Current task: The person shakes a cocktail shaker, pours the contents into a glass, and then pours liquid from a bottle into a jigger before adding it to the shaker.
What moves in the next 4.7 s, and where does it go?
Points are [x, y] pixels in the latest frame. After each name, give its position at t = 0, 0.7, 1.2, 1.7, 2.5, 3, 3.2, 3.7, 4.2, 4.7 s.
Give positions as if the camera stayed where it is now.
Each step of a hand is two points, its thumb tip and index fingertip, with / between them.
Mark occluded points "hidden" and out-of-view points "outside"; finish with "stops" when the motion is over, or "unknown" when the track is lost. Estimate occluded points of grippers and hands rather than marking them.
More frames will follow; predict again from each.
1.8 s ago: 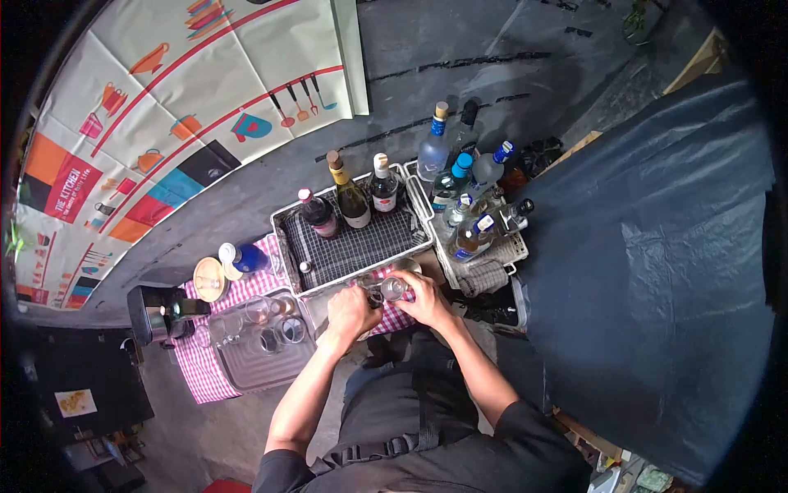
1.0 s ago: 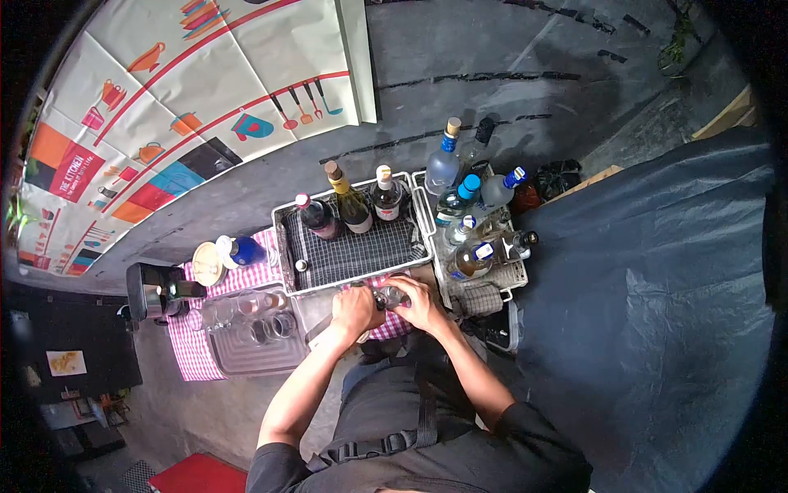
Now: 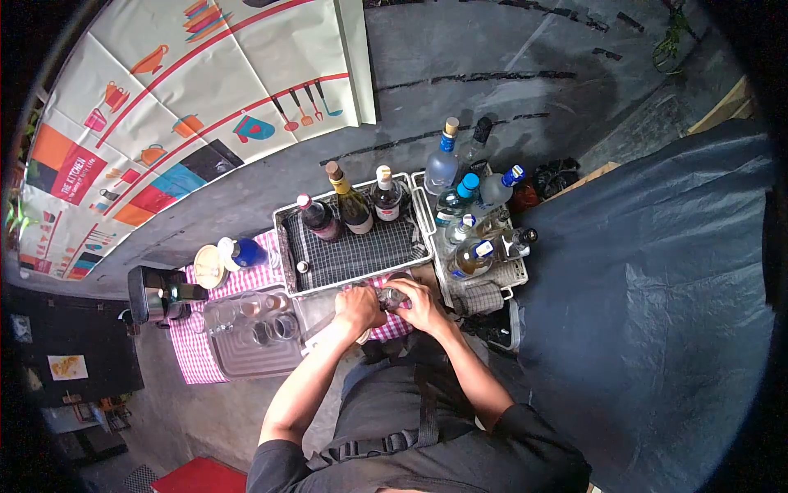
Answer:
clear glass bottle of amber liquor: [352, 324] [350, 326] [351, 342] [344, 350] [381, 349] [376, 352] [371, 357] [379, 365] [360, 347] [355, 342]
small clear measuring glass (jigger): [393, 297] [396, 297] [411, 285] [405, 289] [390, 282] [396, 293] [388, 304] [389, 314] [400, 290] [398, 288]
left hand: [376, 315]/[367, 307] [380, 311]/[363, 303] [358, 312]/[352, 318] [345, 317]/[340, 326] [398, 327]/[391, 340] [391, 336]/[380, 347] [403, 372]/[379, 357] [408, 389]/[402, 349] [363, 327]/[365, 323] [377, 315]/[360, 312]
right hand: [399, 307]/[386, 284] [392, 310]/[388, 285] [412, 299]/[409, 270] [413, 298]/[401, 272] [383, 299]/[391, 269] [385, 302]/[393, 281] [372, 323]/[388, 291] [375, 337]/[385, 300] [389, 299]/[403, 273] [389, 299]/[399, 272]

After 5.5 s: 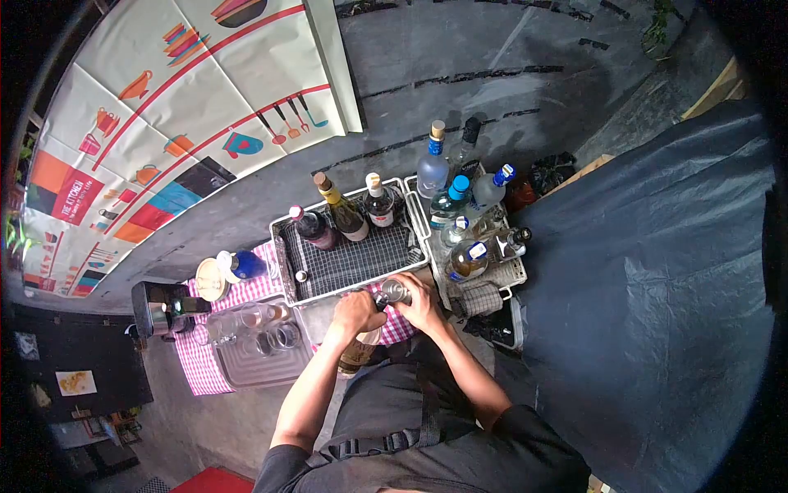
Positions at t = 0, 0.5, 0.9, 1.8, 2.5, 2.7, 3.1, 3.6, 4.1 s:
left hand: [378, 316]/[363, 309] [381, 313]/[364, 304] [380, 314]/[365, 303] [378, 315]/[363, 302] [379, 316]/[363, 302] [379, 316]/[363, 302] [380, 315]/[361, 307] [367, 321]/[351, 322] [372, 323]/[355, 318]

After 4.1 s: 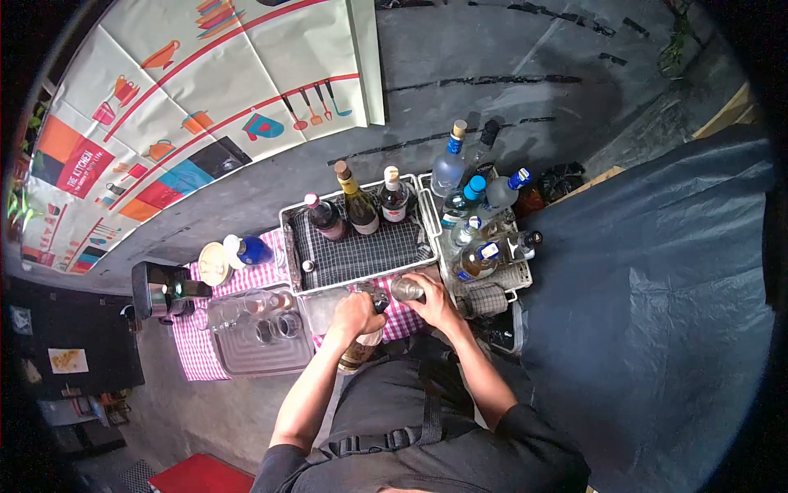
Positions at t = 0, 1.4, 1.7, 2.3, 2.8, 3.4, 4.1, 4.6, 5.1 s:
clear glass bottle of amber liquor: [363, 341] [367, 334] [362, 338] [348, 348] [347, 347] [349, 346] [358, 336] stops
left hand: [379, 316]/[362, 310] [388, 313]/[371, 303] [370, 310]/[359, 311] [350, 318]/[343, 321] [350, 316]/[342, 321] [356, 314]/[346, 316] [376, 312]/[361, 306] stops

